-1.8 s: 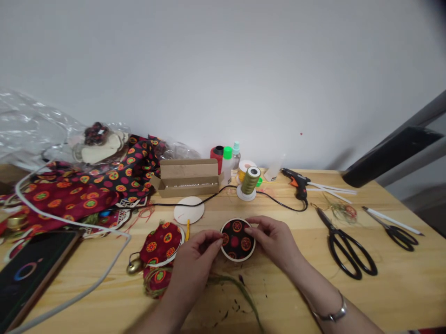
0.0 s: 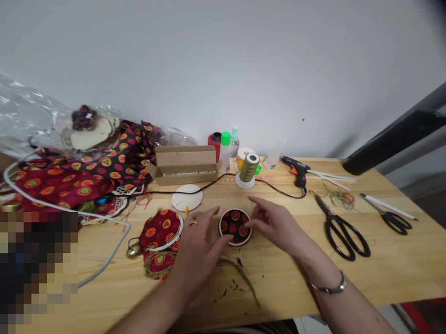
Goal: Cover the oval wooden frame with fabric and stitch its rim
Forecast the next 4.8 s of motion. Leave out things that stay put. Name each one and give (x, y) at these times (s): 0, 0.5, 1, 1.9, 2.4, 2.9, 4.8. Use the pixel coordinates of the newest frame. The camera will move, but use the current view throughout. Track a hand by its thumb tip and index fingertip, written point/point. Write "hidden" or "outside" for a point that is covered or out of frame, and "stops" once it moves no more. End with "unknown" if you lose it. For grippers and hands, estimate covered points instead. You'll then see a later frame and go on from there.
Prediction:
right hand: (248, 222)/(247, 199) (253, 239)/(244, 198) (253, 232)/(244, 197) (252, 235)/(245, 199) (240, 245)/(231, 210) (240, 245)/(232, 207) (288, 232)/(279, 216)

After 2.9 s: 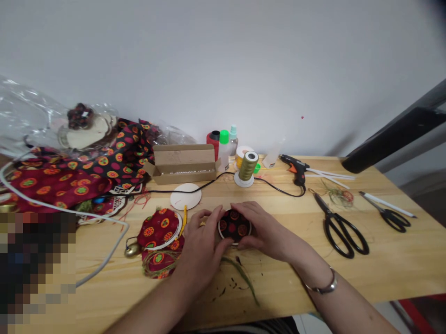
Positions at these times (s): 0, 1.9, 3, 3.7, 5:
left hand: (225, 234)/(223, 207) (221, 228)/(221, 209) (229, 238)/(225, 211) (230, 237)/(226, 211) (218, 254)/(225, 259)
right hand: (239, 244)/(231, 205) (287, 231)/(277, 215) (242, 243)/(235, 205) (241, 243)/(235, 204) (365, 250)/(362, 251)

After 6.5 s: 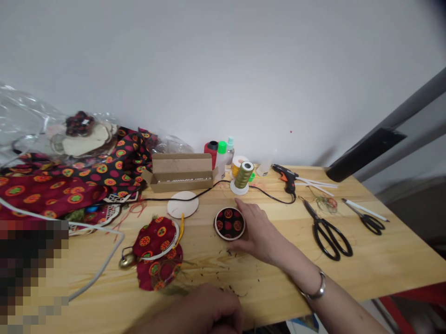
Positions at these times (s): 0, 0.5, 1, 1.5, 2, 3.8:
large black scissors: (323, 229) (320, 228) (329, 250) (299, 252) (260, 223) (233, 216)
olive green thread bundle: (180, 290) (181, 290) (225, 257) (220, 230) (216, 248) (235, 269)
left hand: outside (233, 331)/outside (218, 254)/(213, 261) (220, 226)/(215, 230) (203, 254)/(200, 263) (216, 300)/(223, 308)
right hand: (231, 243)/(235, 200) (332, 241)/(332, 227) (337, 263)/(329, 252) (302, 262)/(294, 256) (269, 233)/(262, 222) (230, 250)/(234, 251)

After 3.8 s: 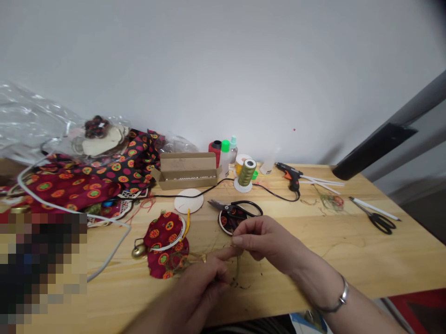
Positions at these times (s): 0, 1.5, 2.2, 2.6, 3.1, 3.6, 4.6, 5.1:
large black scissors: (237, 210) (237, 210) (237, 210) (236, 212) (242, 211) (237, 209) (255, 225) (255, 237)
olive green thread bundle: (238, 260) (216, 299) (227, 225) (218, 235) hidden hidden (225, 230) (224, 241)
left hand: (220, 287)/(226, 295) (181, 297)/(195, 257) (226, 235)/(227, 239) (219, 231)/(222, 235) (221, 232)/(224, 240) (225, 237)/(228, 244) (222, 233)/(223, 240) (219, 255)/(219, 266)
right hand: (233, 241)/(236, 243) (235, 287)/(238, 285) (248, 214)/(240, 212) (252, 224)/(240, 209) (265, 223)/(251, 211) (255, 219)/(244, 212) (276, 236)/(264, 224) (279, 246)/(262, 232)

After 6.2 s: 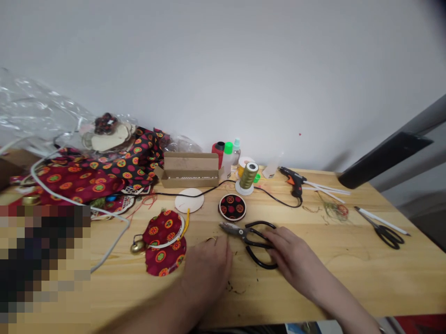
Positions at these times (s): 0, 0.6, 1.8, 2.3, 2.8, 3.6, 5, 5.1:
large black scissors: (252, 238) (246, 231) (246, 231) (246, 231) (246, 231) (251, 238) (312, 233) (312, 233)
olive green thread bundle: (222, 242) (228, 244) hidden (237, 254) (238, 253) (210, 287) (197, 265) (200, 265)
left hand: (224, 245)/(222, 252) (218, 250)/(223, 246) (225, 257)/(236, 227) (235, 260)/(244, 262) (235, 263)/(244, 272) (224, 241)/(224, 251) (216, 215)/(218, 216) (217, 216)/(218, 216)
right hand: (275, 247)/(259, 236) (255, 246)/(245, 239) (239, 249)/(242, 260) (242, 252)/(246, 265) (244, 250)/(245, 267) (276, 254)/(257, 233) (230, 218)/(237, 189) (229, 218)/(238, 189)

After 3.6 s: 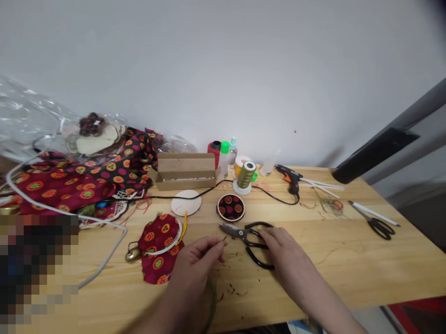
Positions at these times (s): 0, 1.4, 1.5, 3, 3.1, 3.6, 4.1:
oval wooden frame with black patterned fabric: (231, 208) (230, 208) (229, 209) (238, 226) (239, 227) (237, 234) (234, 234)
large black scissors: (252, 238) (312, 231) stops
olive green thread bundle: (213, 292) (198, 271) (201, 271) (205, 280) stops
left hand: (225, 244)/(225, 254) (215, 218)/(217, 218) (216, 218)/(218, 218) (228, 234)/(234, 234) (228, 234)/(233, 234) (227, 235)/(232, 237) (224, 231)/(229, 232)
right hand: (277, 253)/(257, 233) (229, 219)/(235, 189) (228, 219)/(236, 189) (245, 212)/(245, 216) (245, 214)/(245, 218) (241, 221)/(242, 226) (238, 223)/(239, 224)

